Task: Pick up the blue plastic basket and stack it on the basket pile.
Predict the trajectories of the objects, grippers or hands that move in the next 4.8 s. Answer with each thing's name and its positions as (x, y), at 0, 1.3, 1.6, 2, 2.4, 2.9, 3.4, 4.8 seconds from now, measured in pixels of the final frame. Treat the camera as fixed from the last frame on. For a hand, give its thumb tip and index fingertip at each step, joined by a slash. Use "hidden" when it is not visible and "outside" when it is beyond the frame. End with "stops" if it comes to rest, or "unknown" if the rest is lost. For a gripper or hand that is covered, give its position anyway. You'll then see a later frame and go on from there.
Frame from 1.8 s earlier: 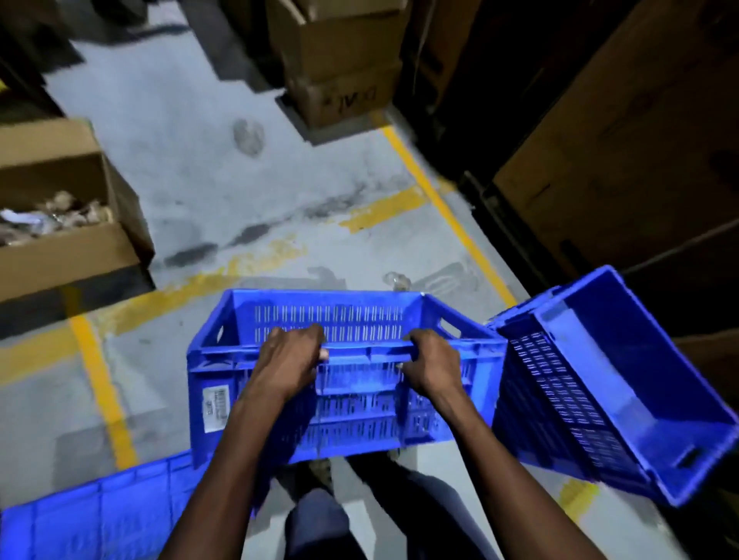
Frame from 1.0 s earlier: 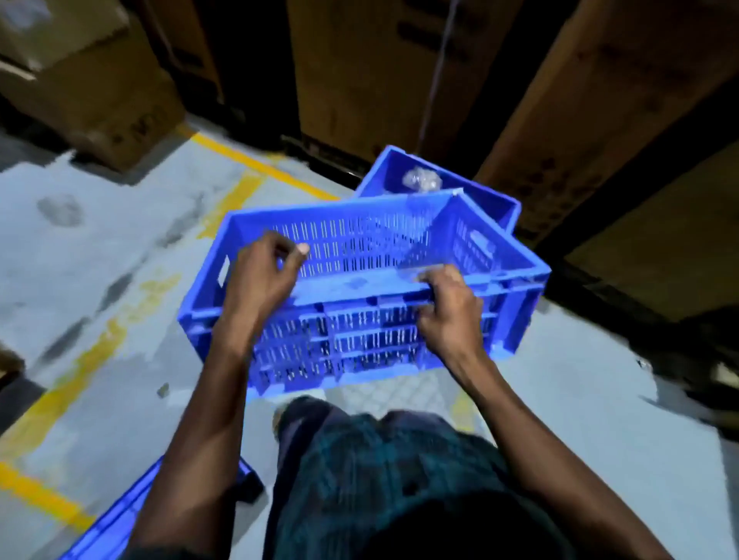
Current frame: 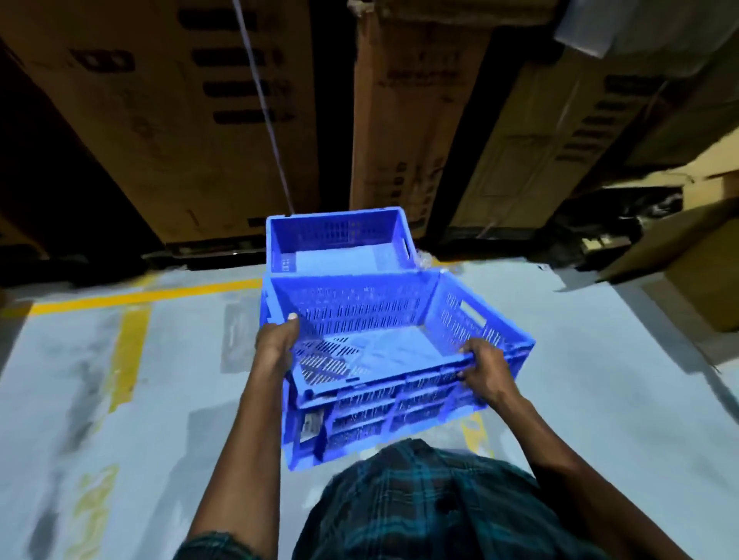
blue plastic basket: (387, 358) (392, 267) (409, 271) (377, 254) (329, 225) (325, 198) (336, 189) (331, 200)
left hand: (297, 315)/(287, 336) (292, 213)/(274, 249) (291, 247)/(281, 271) (258, 241)/(248, 263) (237, 222)/(231, 242) (240, 205)/(239, 218) (268, 209)/(252, 210) (263, 245)/(256, 251)
right hand: (469, 373)/(461, 358) (480, 259)/(482, 266) (502, 234)/(503, 246) (466, 226)/(465, 238) (422, 213)/(428, 225) (405, 200)/(411, 205) (411, 204)/(418, 196) (393, 238)/(401, 244)

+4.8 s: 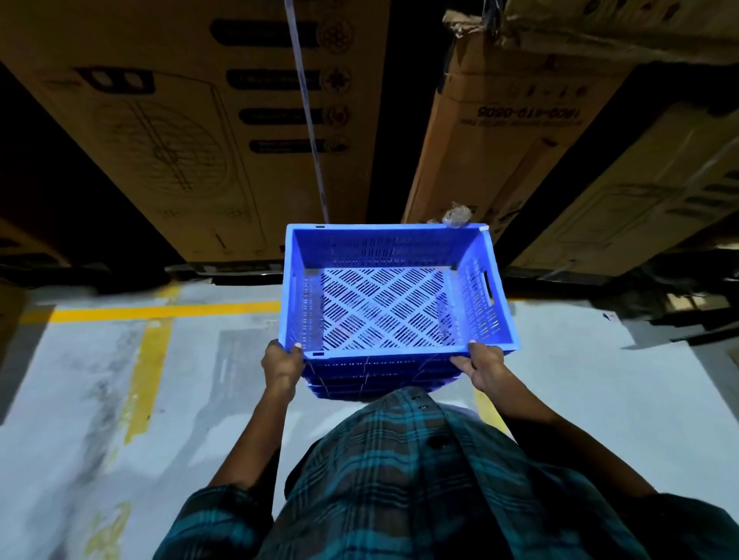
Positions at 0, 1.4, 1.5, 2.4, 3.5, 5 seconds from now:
blue plastic basket: (393, 298) (407, 308) (406, 310) (430, 327) outside outside
left hand: (300, 345)/(290, 347) (326, 353)/(293, 351) (324, 357)/(280, 338) (389, 378)/(367, 360) outside outside
right hand: (465, 345)/(472, 346) (453, 351)/(457, 350) (452, 351)/(455, 350) (451, 357)/(478, 357) outside outside

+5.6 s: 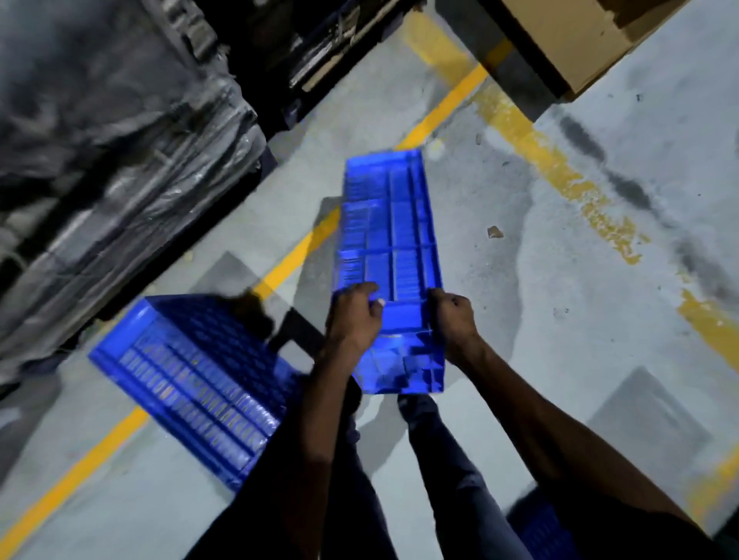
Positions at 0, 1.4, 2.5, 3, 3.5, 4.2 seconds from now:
left hand: (376, 302)/(375, 289) outside unknown

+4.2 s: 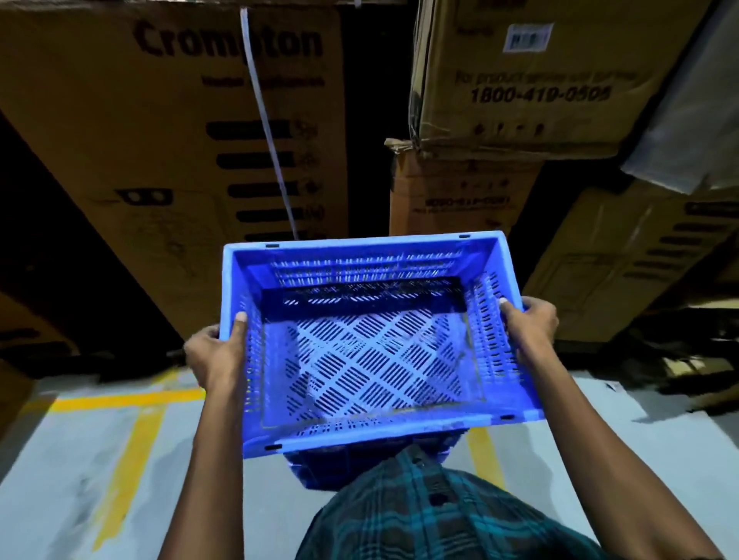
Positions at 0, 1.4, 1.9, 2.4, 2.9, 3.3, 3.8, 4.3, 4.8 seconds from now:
blue plastic basket: (375, 344) (365, 325) (359, 319) (364, 319) (358, 326) stops
left hand: (241, 311)/(240, 335) (254, 307)/(240, 316) (291, 346)/(246, 328) (360, 370)/(337, 364) (324, 379)/(306, 375) (300, 376)/(310, 379) (296, 374)/(309, 367) (307, 376)/(312, 378) (328, 397)/(332, 372)
right hand: (501, 298)/(504, 306) (470, 294)/(470, 292) (465, 327)/(476, 300) (442, 366)/(441, 359) (442, 370)/(434, 358) (444, 364)/(433, 353) (446, 370)/(434, 363) (440, 381)/(430, 364) (439, 413)/(439, 379)

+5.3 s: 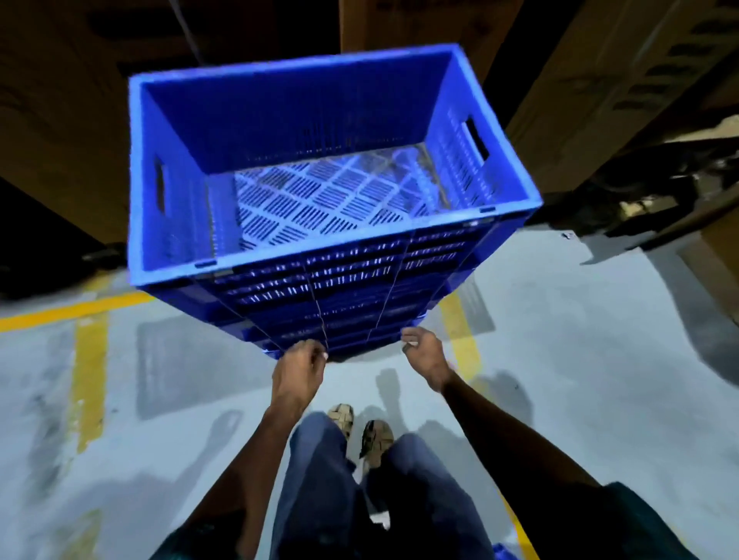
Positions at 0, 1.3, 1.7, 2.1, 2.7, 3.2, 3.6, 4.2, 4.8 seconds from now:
blue plastic basket: (502, 552) (502, 552) (502, 552) (502, 552) (502, 552) (502, 552) (502, 552) outside outside
left hand: (322, 355)/(322, 353) (340, 352)/(327, 357) (363, 386)/(355, 378) (428, 413)/(430, 397) outside outside outside outside outside
right hand: (410, 349)/(405, 338) (381, 353)/(379, 335) (415, 378)/(414, 362) (494, 473)/(500, 457) outside outside outside outside outside

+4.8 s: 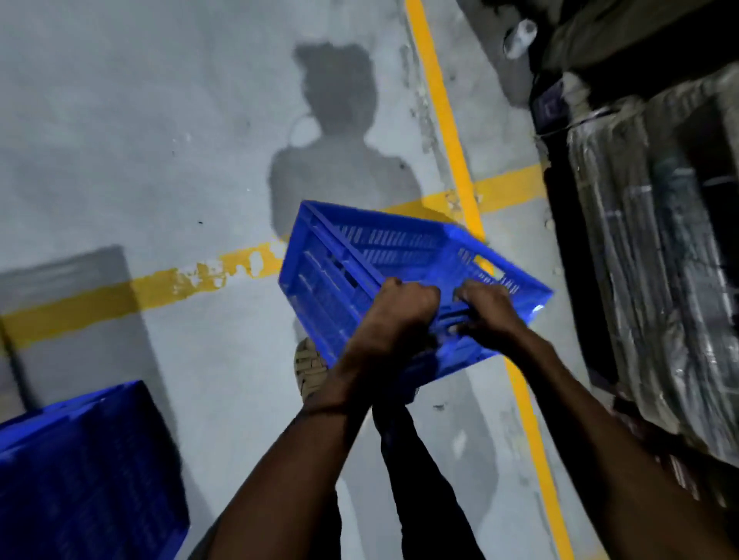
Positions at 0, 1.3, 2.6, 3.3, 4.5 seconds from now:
right hand: (448, 331)/(457, 311) outside outside unknown

